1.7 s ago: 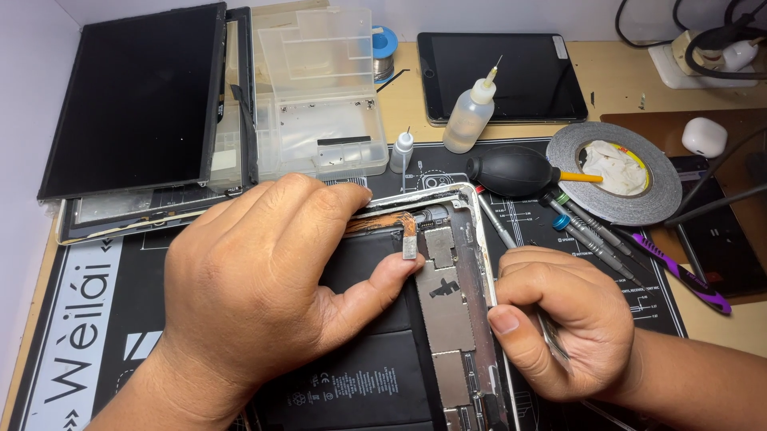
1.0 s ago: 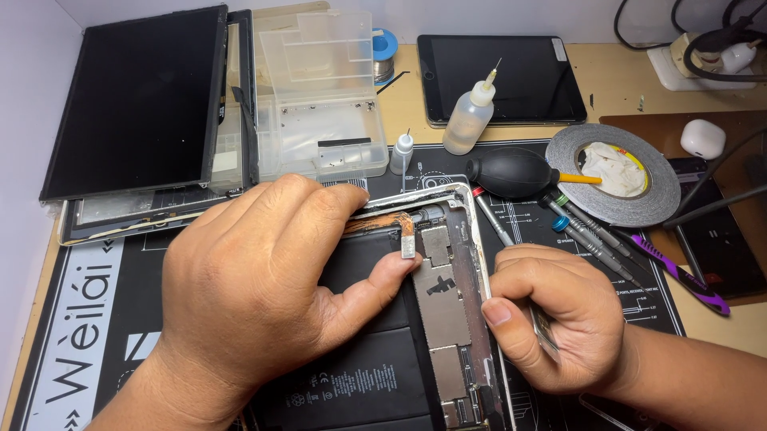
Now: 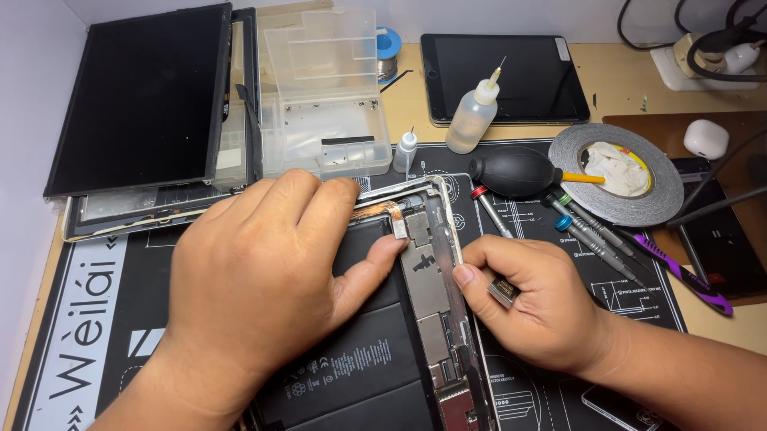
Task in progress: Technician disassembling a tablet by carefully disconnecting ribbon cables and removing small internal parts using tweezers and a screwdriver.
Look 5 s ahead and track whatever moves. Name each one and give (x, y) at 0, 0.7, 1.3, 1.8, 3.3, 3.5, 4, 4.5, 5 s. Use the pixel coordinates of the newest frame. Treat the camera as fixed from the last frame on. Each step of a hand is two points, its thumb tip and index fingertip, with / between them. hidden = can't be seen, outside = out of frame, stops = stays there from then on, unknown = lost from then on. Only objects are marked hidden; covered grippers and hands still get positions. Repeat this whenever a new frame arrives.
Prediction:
flat black tool with gold lettering: (503, 291) (485, 258) (487, 249) (509, 271) (527, 309) stops
black tweezers: hidden hidden hidden hidden (501, 231) (462, 226) (443, 220) stops
left hand: (396, 226)/(327, 223) (393, 239)/(347, 218) (401, 243)/(351, 225) (399, 244)/(350, 227) (403, 247)/(366, 230) (410, 251)/(371, 232) stops
right hand: (460, 271)/(466, 288) (450, 264)/(455, 254) (482, 260)/(482, 235) (506, 295)/(525, 272) (521, 253)/(548, 258) (495, 246)/(476, 216) (468, 214)/(452, 205) (465, 221)/(452, 210) (467, 220)/(452, 212)

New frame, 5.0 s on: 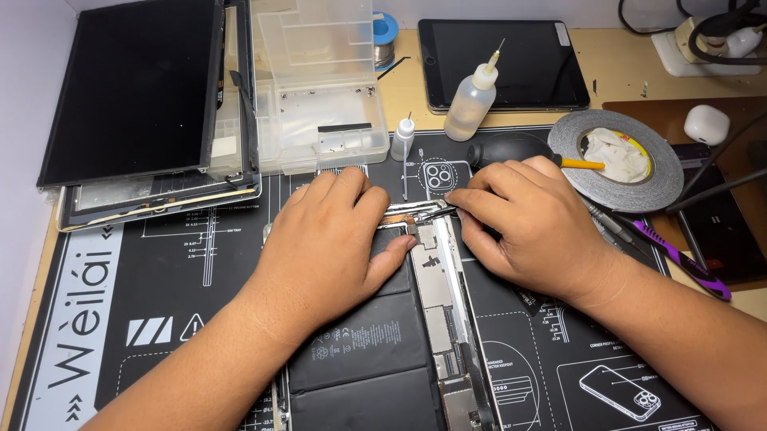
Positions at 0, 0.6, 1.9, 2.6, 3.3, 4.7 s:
left hand: (410, 243)/(371, 218) (425, 281)/(396, 283) (419, 291)/(417, 273) (419, 291)/(419, 271) (420, 292)/(421, 272) (420, 290)/(414, 275)

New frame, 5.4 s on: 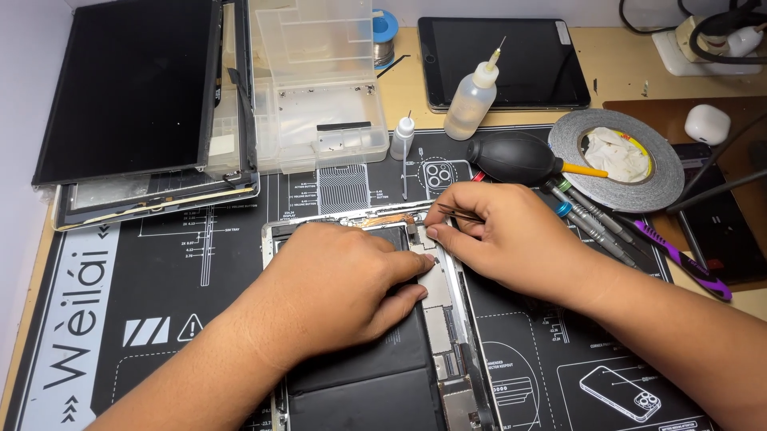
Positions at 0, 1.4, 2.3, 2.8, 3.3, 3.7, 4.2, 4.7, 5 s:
black tweezers: (461, 215) (445, 218) (455, 212) (451, 217) (444, 219) (444, 221) (455, 231) (446, 239) (447, 242)
right hand: (433, 232)/(435, 235) (444, 229)/(436, 225) (461, 216)/(465, 208) (459, 217)/(472, 219) (456, 215)/(476, 229) (454, 217)/(475, 233) (447, 232)/(446, 223) (448, 238)/(418, 222) (450, 237)/(425, 222)

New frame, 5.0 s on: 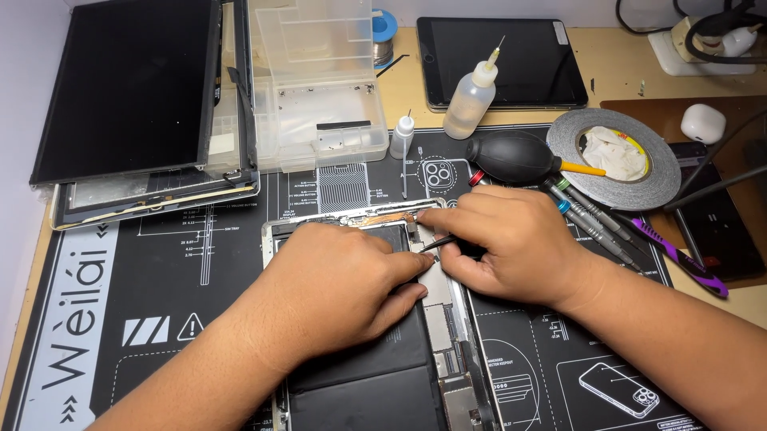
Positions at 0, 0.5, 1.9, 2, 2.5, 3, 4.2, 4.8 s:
black tweezers: (446, 241) (449, 214) (449, 222) (452, 224) (450, 222) (446, 223) (448, 232) (453, 230)
right hand: (449, 235)/(424, 221) (458, 215)/(471, 216) (448, 222)/(467, 231) stops

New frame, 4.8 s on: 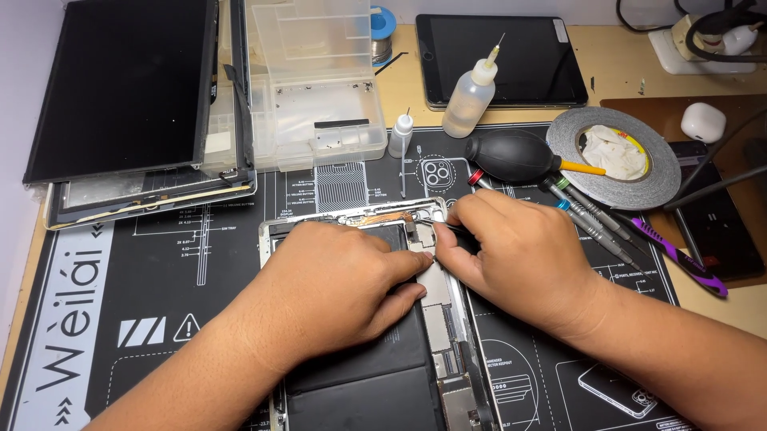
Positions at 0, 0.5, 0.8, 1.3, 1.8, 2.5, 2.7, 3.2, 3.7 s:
black tweezers: (452, 229) (445, 212) (448, 218) (443, 215) (441, 214) (438, 217) (428, 220) stops
left hand: (415, 290)/(412, 272) (417, 290)/(398, 279) (417, 290)/(408, 275) stops
right hand: (446, 225)/(465, 232) (452, 208)/(455, 209) (443, 217)/(451, 218) (444, 218)/(450, 218) (444, 216)/(451, 218) (441, 221)/(452, 225) (442, 221)/(458, 234) (449, 229)/(453, 239) (439, 224)/(452, 232)

